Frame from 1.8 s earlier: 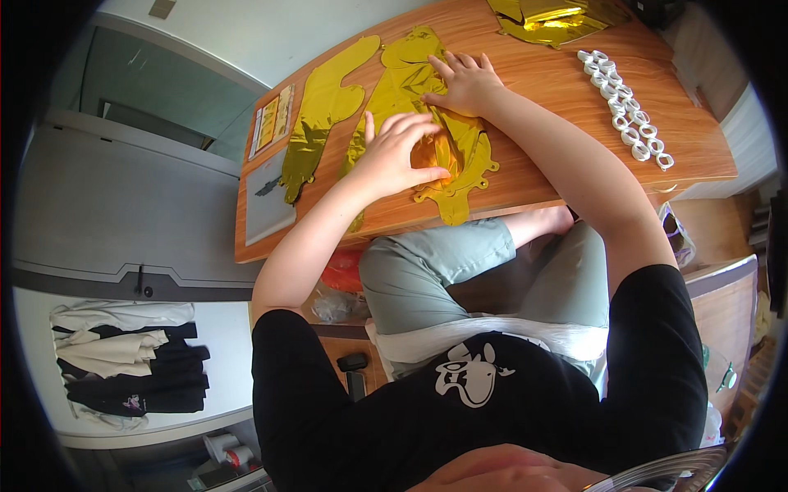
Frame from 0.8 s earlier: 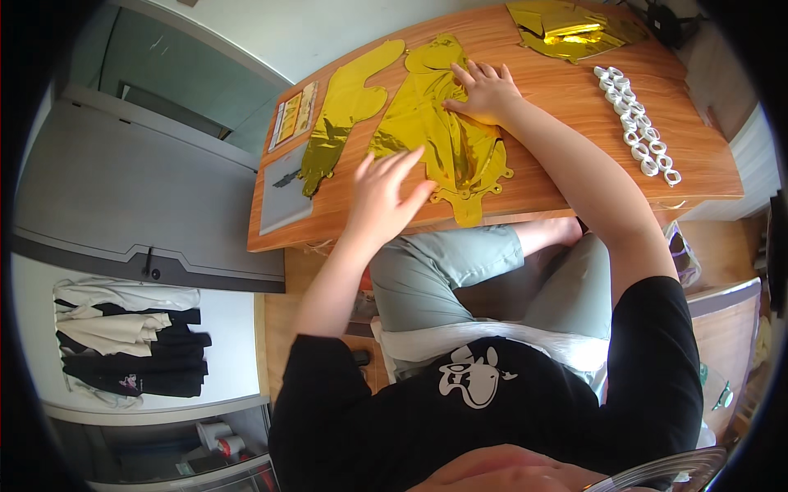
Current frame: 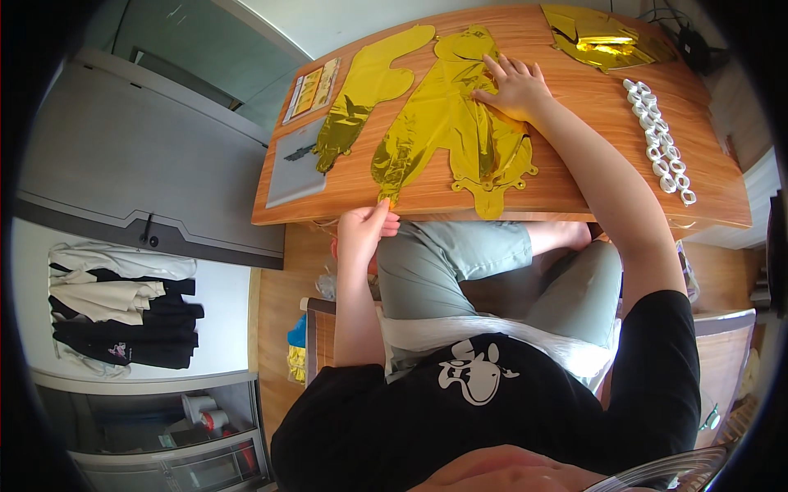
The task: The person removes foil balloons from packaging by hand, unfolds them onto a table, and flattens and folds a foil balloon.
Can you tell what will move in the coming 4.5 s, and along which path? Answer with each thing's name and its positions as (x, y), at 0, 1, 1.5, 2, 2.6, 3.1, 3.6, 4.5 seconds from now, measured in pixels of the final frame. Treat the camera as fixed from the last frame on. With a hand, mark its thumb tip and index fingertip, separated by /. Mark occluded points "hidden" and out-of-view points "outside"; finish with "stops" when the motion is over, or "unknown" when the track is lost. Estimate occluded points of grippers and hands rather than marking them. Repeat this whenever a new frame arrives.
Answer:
gold foil balloon: (461, 119) (470, 117) (472, 115) (487, 122) (490, 121) (493, 121) (491, 123) (488, 109)
left hand: (386, 197)/(394, 216) (415, 114)/(387, 83) (429, 114)/(394, 77) (462, 97)/(472, 64) (472, 114)/(459, 76) (468, 110)/(463, 80) (472, 112)/(467, 78) (470, 112)/(474, 82)

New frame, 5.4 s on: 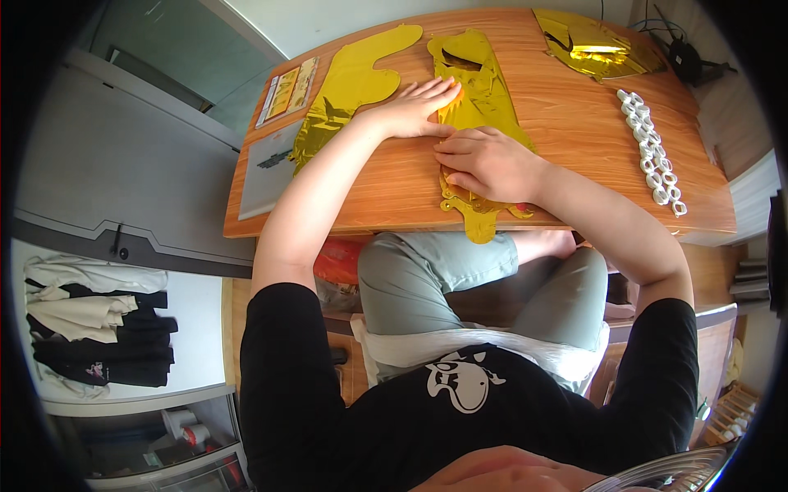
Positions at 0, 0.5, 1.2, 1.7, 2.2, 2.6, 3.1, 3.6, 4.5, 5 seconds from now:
left hand: (453, 133)/(458, 85) (441, 99)/(440, 67) (438, 100)/(434, 60) (461, 102)/(457, 71) (468, 131)/(470, 87) (473, 137)/(471, 85) (477, 143)/(475, 89) (476, 139)/(478, 86) (482, 145)/(477, 86) (480, 134)/(478, 86)
right hand: (457, 180)/(442, 160) (454, 185)/(441, 163) (453, 187)/(443, 164) (452, 195)/(443, 164) (476, 132)/(463, 116) (508, 115)/(499, 108) (510, 110)/(502, 100) (517, 164)/(505, 140) (512, 155)/(492, 150) (496, 173)/(489, 163)

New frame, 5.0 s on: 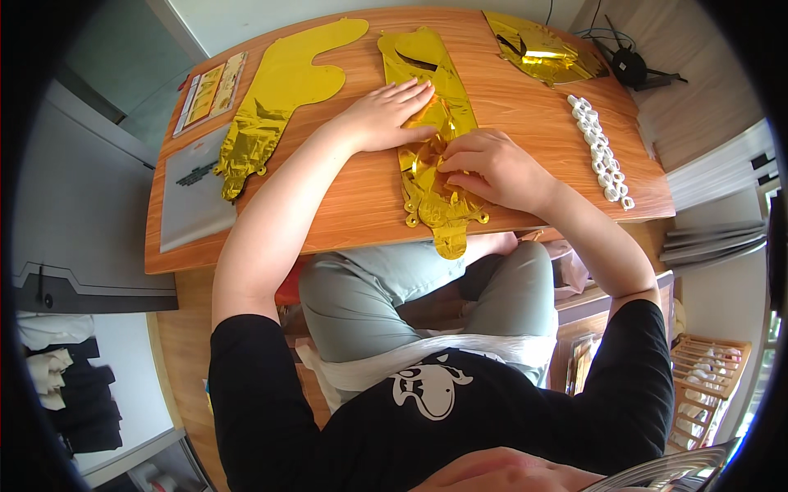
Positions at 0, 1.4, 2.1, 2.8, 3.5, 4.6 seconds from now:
gold foil balloon: (436, 138) (436, 137) (441, 141) (439, 169) (439, 185) (450, 189)
left hand: (431, 138)/(427, 87) (429, 163)/(426, 88) (427, 163)/(426, 88) (426, 199)/(427, 114) (387, 248)/(447, 202) unknown
right hand: (457, 181)/(449, 170) (461, 197)/(443, 115) (498, 159)/(476, 149) (487, 226)/(460, 187) (486, 238)/(459, 211) (491, 232)/(474, 212)

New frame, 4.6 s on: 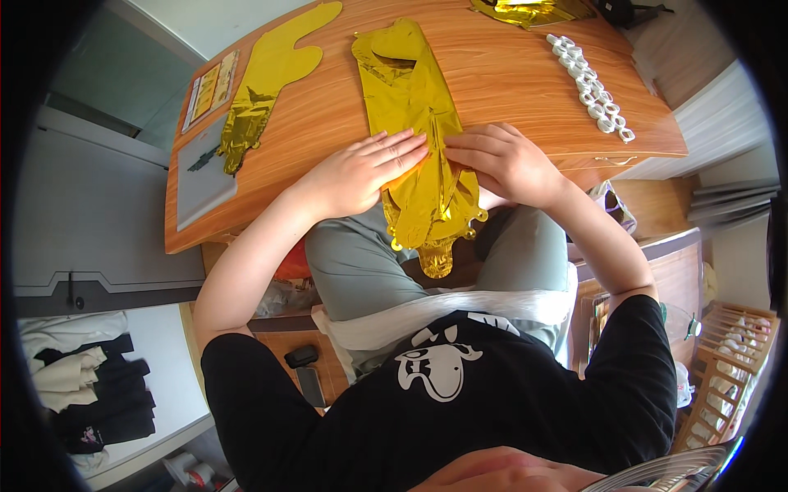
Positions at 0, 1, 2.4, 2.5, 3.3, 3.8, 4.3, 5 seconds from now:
gold foil balloon: (426, 133) (426, 135) (424, 136) (423, 136) (413, 109) (409, 101) (419, 142) (423, 145)
right hand: (476, 172)/(452, 151) (484, 176)/(465, 161) (475, 173)/(455, 155) (474, 171)/(451, 153) (452, 144)/(442, 131) (443, 142)/(441, 133) (460, 187)/(447, 165) (470, 180)/(457, 164)

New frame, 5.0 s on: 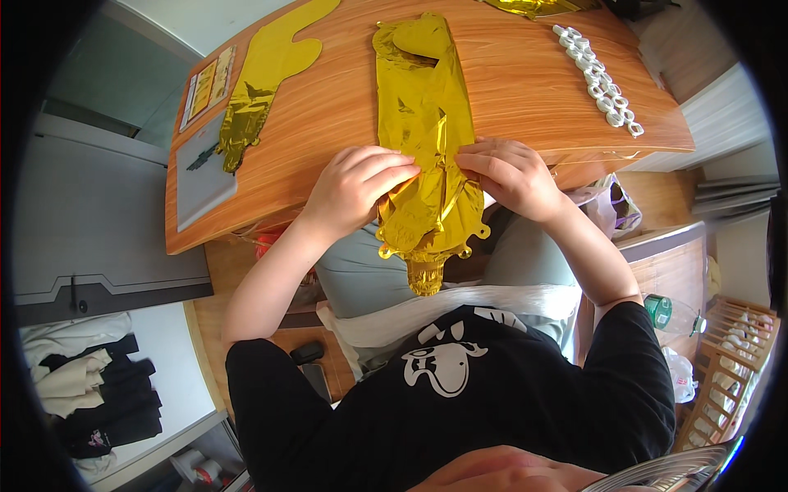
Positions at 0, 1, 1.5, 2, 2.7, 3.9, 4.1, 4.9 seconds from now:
gold foil balloon: (428, 140) (423, 98) (421, 96) (422, 95) (423, 95) (427, 95) (429, 96) (423, 106)
left hand: (393, 182)/(412, 170) (405, 138)/(380, 128) (398, 148)/(375, 106) (422, 191)/(423, 144) (429, 198)/(425, 149) (437, 198)/(435, 154) (432, 191)/(429, 154) (390, 189)/(396, 182)
right hand: (478, 175)/(464, 159) (454, 135)/(454, 116) (449, 128)/(449, 110) (446, 126)/(448, 113) (479, 148)/(485, 114) (481, 174)/(475, 150) (483, 172)/(478, 150) (492, 166)/(484, 152)

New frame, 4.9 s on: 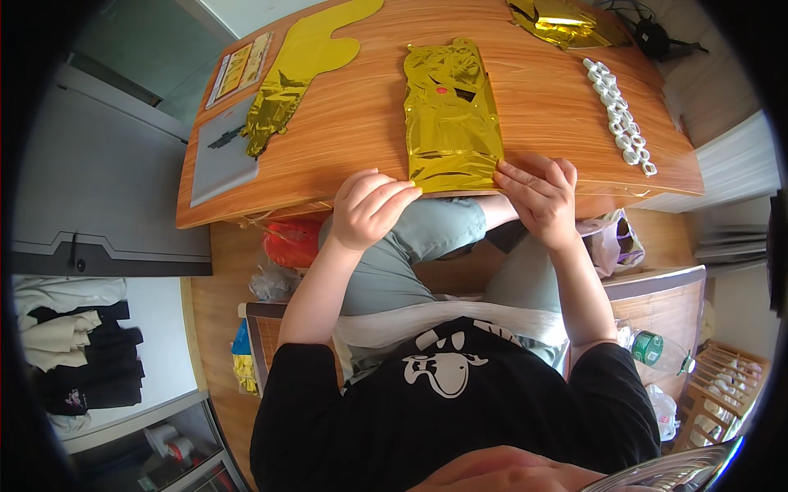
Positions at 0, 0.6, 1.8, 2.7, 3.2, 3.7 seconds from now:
left hand: (408, 196)/(416, 191) (421, 199)/(399, 160) (406, 199)/(404, 122) (406, 186)/(427, 153) (400, 183)/(427, 146) (406, 183)/(431, 145)
right hand: (509, 188)/(504, 174) (512, 196)/(512, 156) (507, 180)/(494, 133) (504, 181)/(490, 154) (503, 180)/(487, 157) (504, 179)/(481, 148)

